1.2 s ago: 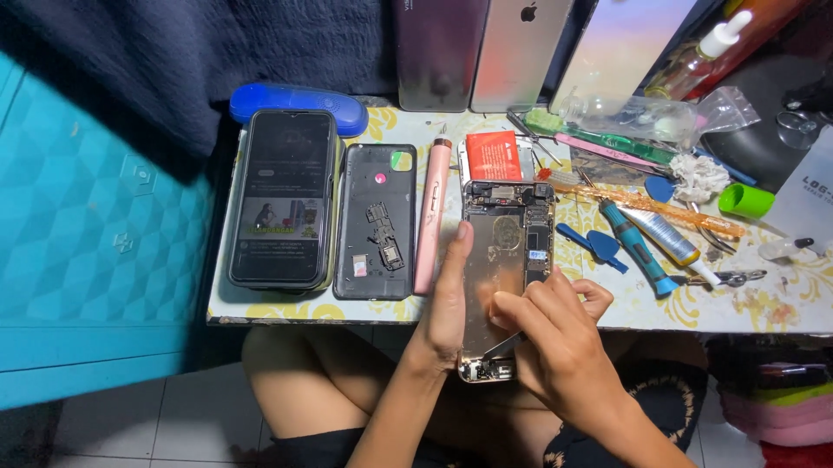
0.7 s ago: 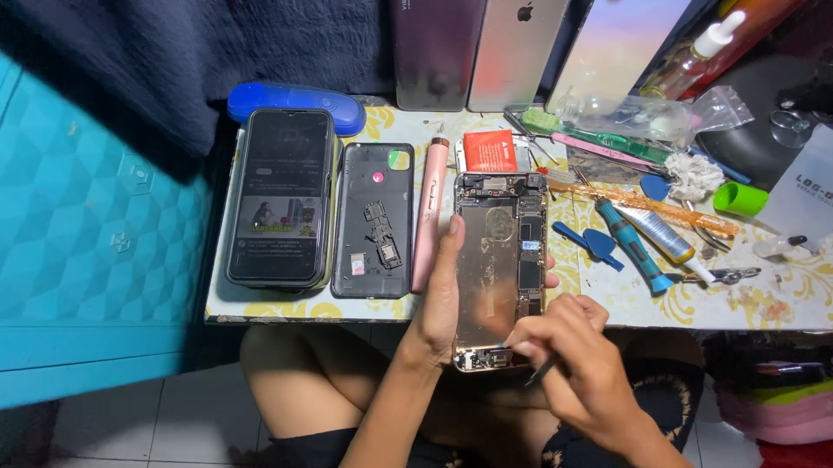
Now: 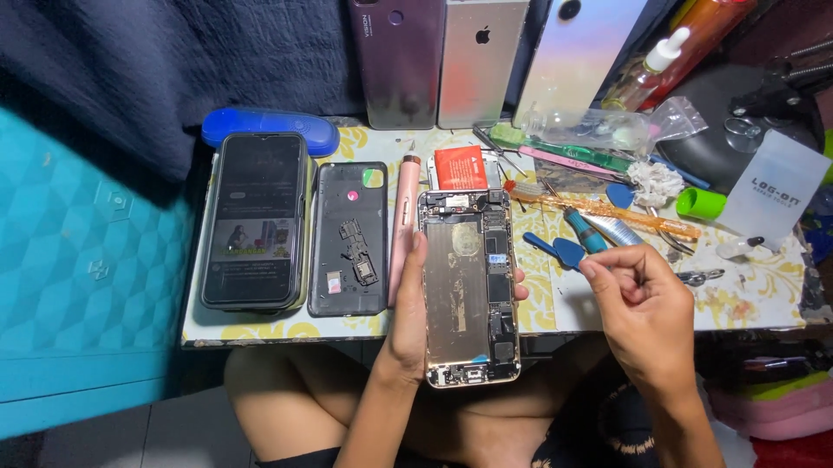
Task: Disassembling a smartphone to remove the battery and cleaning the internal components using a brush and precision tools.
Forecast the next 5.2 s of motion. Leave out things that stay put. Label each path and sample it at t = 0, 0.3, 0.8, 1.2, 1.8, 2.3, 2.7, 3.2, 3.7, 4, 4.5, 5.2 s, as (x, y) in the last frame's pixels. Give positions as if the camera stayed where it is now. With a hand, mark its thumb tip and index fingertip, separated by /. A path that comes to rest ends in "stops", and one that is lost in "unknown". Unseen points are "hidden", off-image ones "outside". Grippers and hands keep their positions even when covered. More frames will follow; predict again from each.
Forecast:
thin metal pry tool: (558, 303) (576, 271) (606, 222) (610, 217) (603, 224) (608, 232) (544, 263) (504, 291) (501, 288) (487, 338) (477, 353) (469, 347)
left hand: (416, 235)/(505, 251) (416, 235)/(506, 250) (417, 235)/(508, 253) (418, 235)/(509, 254) (416, 236)/(508, 253) (415, 237)/(506, 254) (412, 235)/(502, 249) (425, 238)/(479, 247) (424, 233)/(468, 252) (413, 236)/(503, 249) (411, 235)/(501, 248) (409, 234)/(501, 259)
right hand: (588, 264)/(591, 266) (612, 237)/(620, 252) (607, 225)/(607, 237) (594, 228)/(601, 220) (568, 226)/(585, 234) (605, 230)/(579, 198) (555, 267)/(546, 261) (523, 289)/(504, 279) (495, 295)/(491, 282) (498, 341)/(493, 335) (481, 369)/(479, 353) (471, 364)/(467, 349)

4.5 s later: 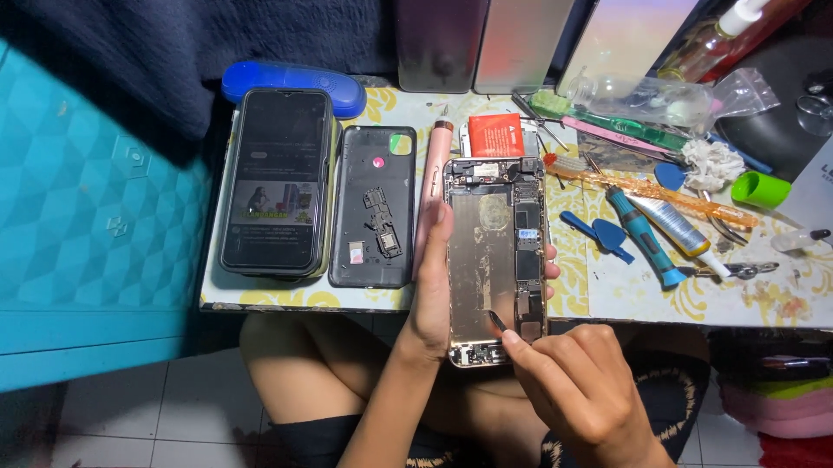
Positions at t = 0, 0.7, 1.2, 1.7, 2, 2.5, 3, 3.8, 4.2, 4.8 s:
thin metal pry tool: (509, 337) (500, 329) (514, 337) (499, 326) (509, 335) (505, 335) (501, 327) (502, 329) (504, 327) (499, 321)
right hand: (512, 353)/(511, 336) (501, 347)/(498, 332) (517, 350)/(515, 338) (496, 338)/(494, 331) (507, 345)/(512, 338) (506, 348)/(508, 346) (499, 339)/(500, 332) (505, 341)/(502, 332) (495, 338)/(505, 336) (503, 336)/(499, 323)

